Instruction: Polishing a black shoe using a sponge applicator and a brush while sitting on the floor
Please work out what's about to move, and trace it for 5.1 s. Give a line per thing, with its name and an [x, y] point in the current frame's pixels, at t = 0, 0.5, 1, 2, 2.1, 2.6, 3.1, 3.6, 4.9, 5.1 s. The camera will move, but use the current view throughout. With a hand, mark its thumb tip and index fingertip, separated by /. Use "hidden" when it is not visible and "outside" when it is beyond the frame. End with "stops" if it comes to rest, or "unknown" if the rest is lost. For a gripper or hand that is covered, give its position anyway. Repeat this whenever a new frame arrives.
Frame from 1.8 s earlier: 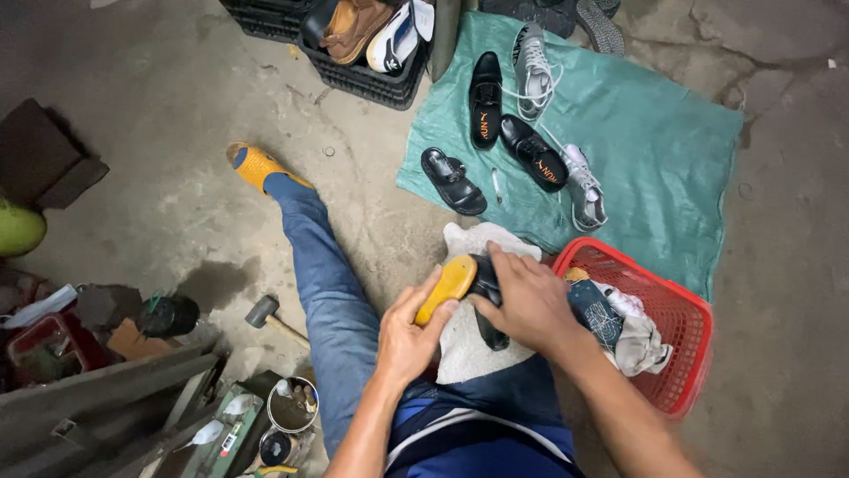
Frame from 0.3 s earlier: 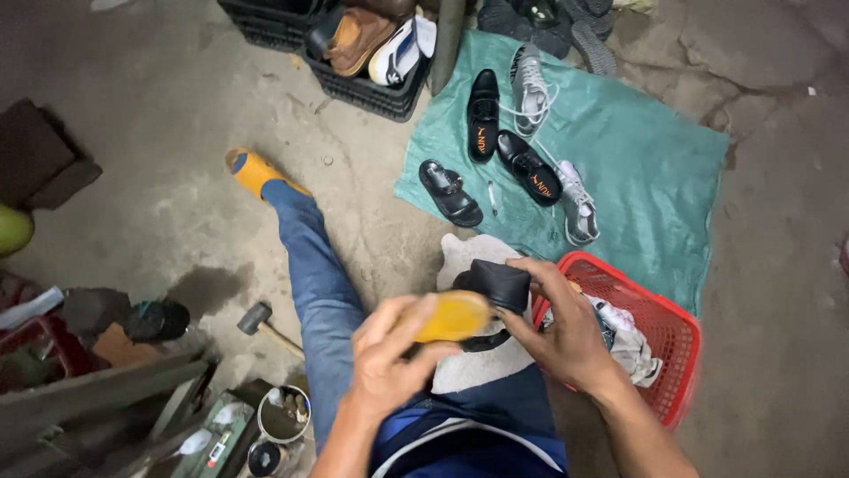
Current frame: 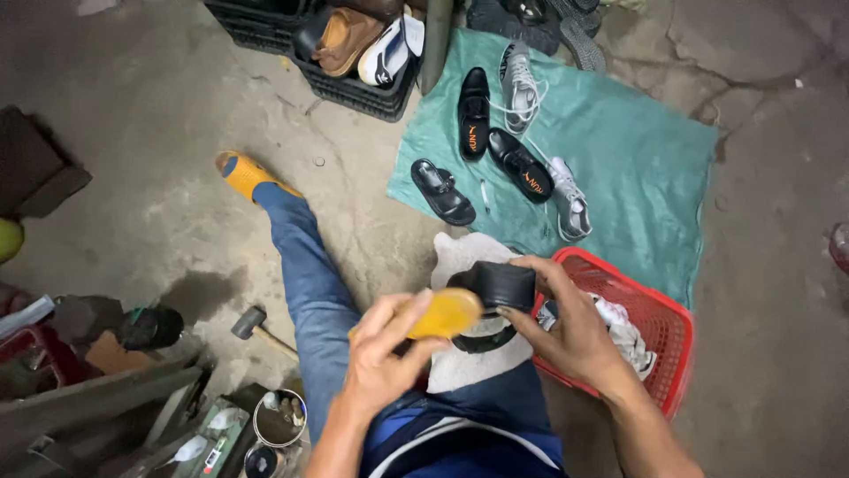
yellow shoe brush: [432, 317] [444, 326] [403, 326] [406, 307] [399, 301] [453, 299] [426, 288] [419, 277] [446, 284] [438, 263]
black buckled sandal: [494, 297] [479, 296] [457, 306] [495, 281] [498, 274] [513, 289] [524, 286] [531, 272] [529, 261] [531, 261]
left hand: [454, 346]/[435, 299] [454, 351]/[436, 304] [417, 349]/[400, 305] [417, 326]/[404, 282] [414, 317]/[400, 277] [454, 313]/[441, 271] [432, 299]/[422, 263] [431, 289]/[420, 258] [451, 293]/[446, 261] [449, 281]/[441, 251]
right hand: [505, 315]/[513, 267] [500, 319]/[491, 271] [461, 313]/[450, 268] [507, 296]/[514, 248] [524, 295]/[536, 248] [534, 309]/[557, 263] [548, 307]/[571, 262] [558, 296]/[576, 251] [565, 271]/[577, 255] [566, 270]/[576, 255]

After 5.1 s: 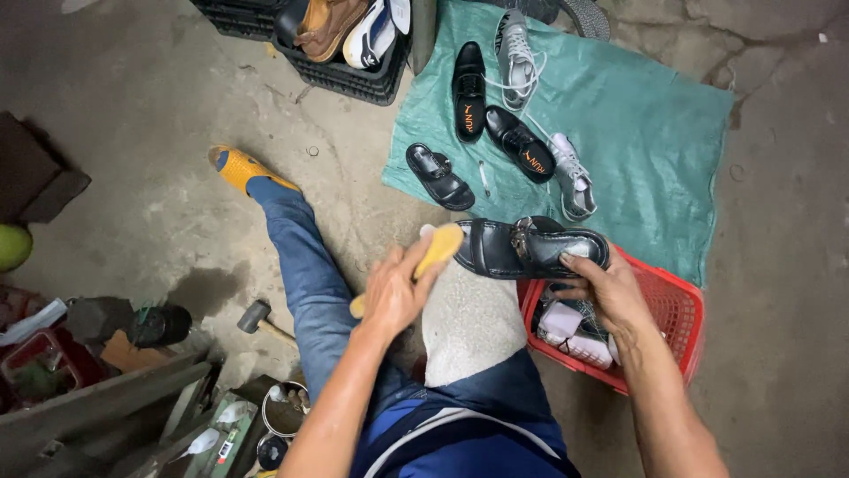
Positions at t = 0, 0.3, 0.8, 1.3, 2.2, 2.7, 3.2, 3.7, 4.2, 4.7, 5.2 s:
yellow shoe brush: [431, 258] [429, 286] [423, 286] [437, 268] [457, 299] [455, 274] [458, 287] [459, 330] [470, 325] [419, 291] [440, 302]
black buckled sandal: [528, 250] [513, 273] [512, 269] [506, 263] [507, 266] [504, 270] [480, 282] [462, 276] [459, 258] [463, 261] [492, 267]
left hand: [443, 275]/[434, 244] [435, 298]/[428, 261] [431, 300]/[425, 265] [447, 290]/[444, 256] [462, 315]/[461, 283] [470, 298]/[462, 261] [467, 310]/[451, 266] [461, 344]/[453, 301] [475, 343]/[463, 299] [438, 312]/[418, 275] [451, 312]/[443, 277]
right hand: [564, 259]/[575, 241] [553, 272]/[562, 256] [546, 271]/[555, 254] [542, 265]/[549, 250] [544, 268]/[552, 246] [535, 272]/[549, 261] [515, 290]/[502, 286] [505, 292]/[488, 291] [499, 280]/[478, 277] [501, 277]/[490, 279] [525, 284]/[531, 268]

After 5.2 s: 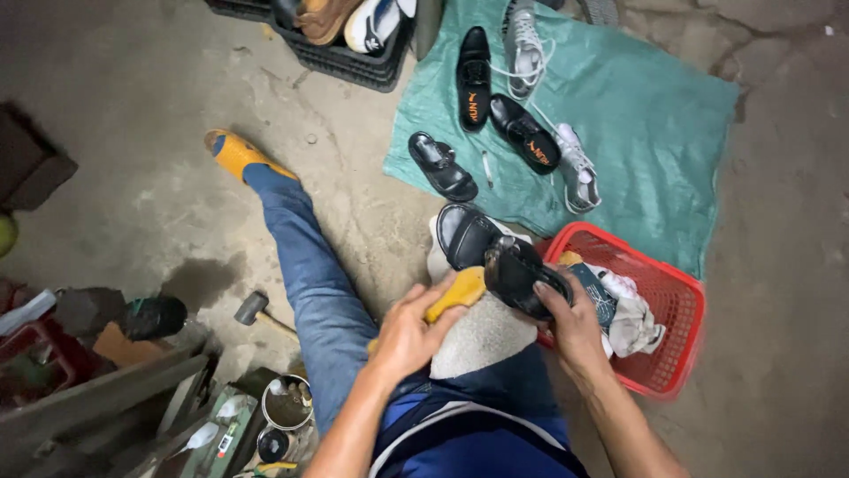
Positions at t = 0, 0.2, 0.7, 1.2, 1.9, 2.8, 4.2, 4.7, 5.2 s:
yellow shoe brush: [451, 296] [457, 262] [444, 265] [457, 272] [473, 293] [458, 295] [482, 325] [462, 318] [435, 262]
black buckled sandal: [504, 262] [498, 266] [497, 264] [496, 260] [488, 254] [491, 256] [498, 245] [488, 252] [469, 287]
left hand: [463, 307]/[455, 271] [468, 282]/[463, 249] [460, 281]/[455, 247] [466, 296]/[455, 256] [484, 314]/[469, 272] [472, 328]/[455, 300] [484, 341]/[469, 295] [464, 348]/[459, 297] [440, 303]/[435, 260]
right hand: [538, 280]/[544, 263] [530, 283]/[536, 262] [530, 279]/[535, 263] [532, 271]/[534, 260] [526, 275]/[521, 261] [515, 290]/[511, 261] [521, 269]/[513, 245] [526, 258]/[496, 241] [499, 281]/[480, 267]

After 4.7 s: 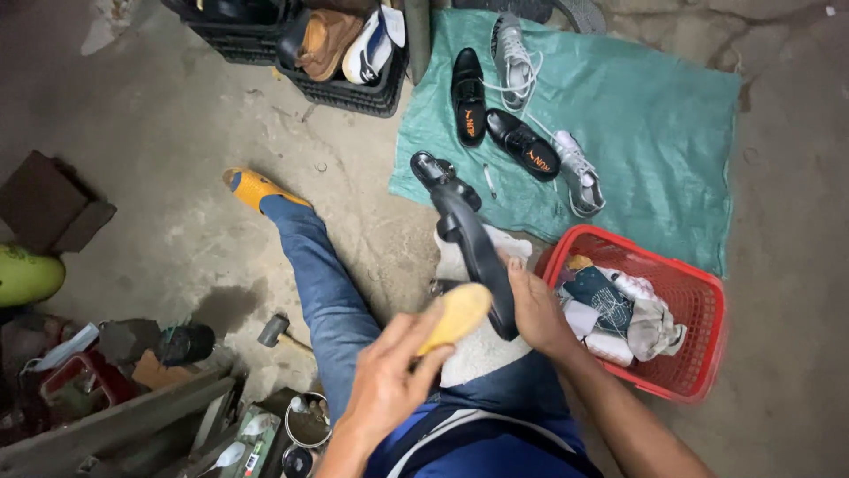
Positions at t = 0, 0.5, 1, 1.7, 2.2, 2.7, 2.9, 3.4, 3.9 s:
yellow shoe brush: [448, 323] [421, 271] [393, 268] [363, 281] [376, 265] [463, 280] [446, 254] [434, 242] [454, 299]
black buckled sandal: [475, 259] [462, 294] [464, 302] [465, 317] [473, 312] [521, 314] [511, 311] [509, 310] [493, 320]
left hand: [453, 352]/[443, 303] [429, 311]/[420, 270] [405, 298]/[391, 260] [375, 306]/[357, 266] [383, 294]/[367, 255] [455, 293]/[450, 255] [457, 280]/[454, 243] [439, 265]/[435, 234] [453, 331]/[449, 289]
right hand: [509, 261]/[482, 248] [488, 286]/[472, 274] [491, 292]/[477, 279] [496, 307]/[477, 322] [500, 306]/[481, 323] [547, 310]/[508, 330] [537, 301]/[500, 329] [537, 301]/[504, 332] [517, 311]/[494, 319]

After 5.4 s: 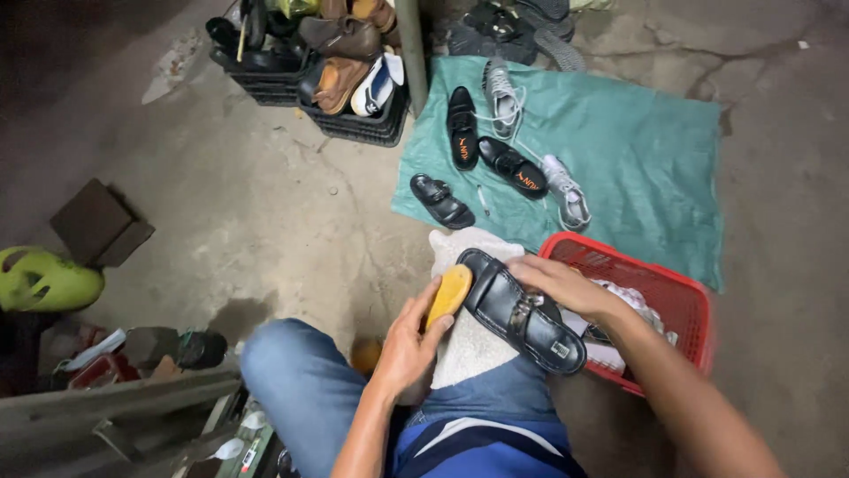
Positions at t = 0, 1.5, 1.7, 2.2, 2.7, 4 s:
yellow shoe brush: [446, 300] [386, 232] [418, 222] [413, 242] [414, 255] [419, 264]
black buckled sandal: [520, 311] [443, 249] [459, 217] [467, 242] [469, 255] [470, 261]
left hand: [449, 321]/[439, 278] [392, 238]/[386, 214] [416, 243]/[398, 203] [425, 258]/[417, 223] [415, 270]/[407, 238] [416, 278]/[411, 251]
right hand: [509, 271]/[503, 263] [449, 240]/[455, 205] [451, 237]/[450, 201] [493, 267]/[492, 226] [497, 282]/[497, 245] [501, 297]/[506, 264]

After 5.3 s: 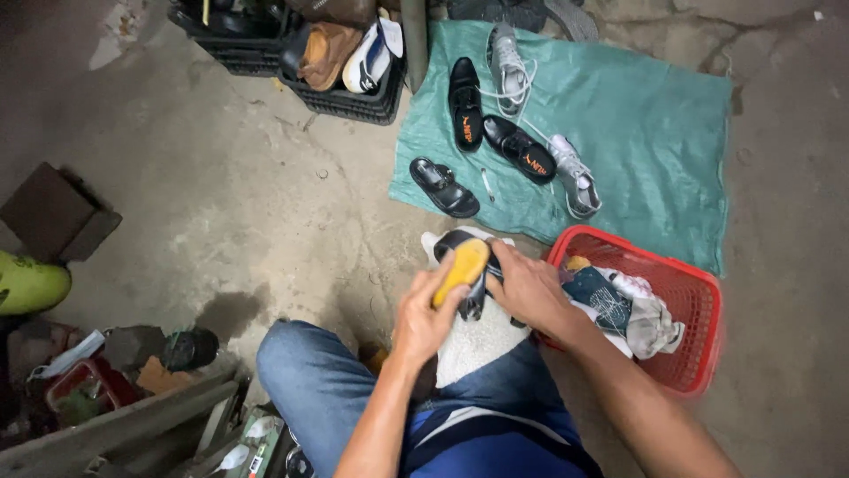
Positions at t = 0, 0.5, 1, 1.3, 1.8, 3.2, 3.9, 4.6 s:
yellow shoe brush: [459, 275] [418, 259] [460, 318] [446, 322] [459, 297] [425, 283] [439, 294] [447, 293]
black buckled sandal: [488, 272] [486, 272] [488, 273] [492, 270] [495, 276] [466, 268] [469, 281] [480, 274]
left hand: [456, 284]/[443, 251] [429, 267]/[414, 238] [464, 332]/[455, 294] [453, 338]/[447, 302] [465, 315]/[453, 279] [420, 299]/[391, 262] [443, 317]/[419, 277] [452, 316]/[432, 280]
right hand: [482, 276]/[490, 248] [489, 272]/[489, 238] [495, 272]/[490, 234] [496, 271]/[493, 232] [493, 278]/[491, 245] [461, 284]/[455, 228] [472, 293]/[460, 245] [482, 283]/[470, 236]

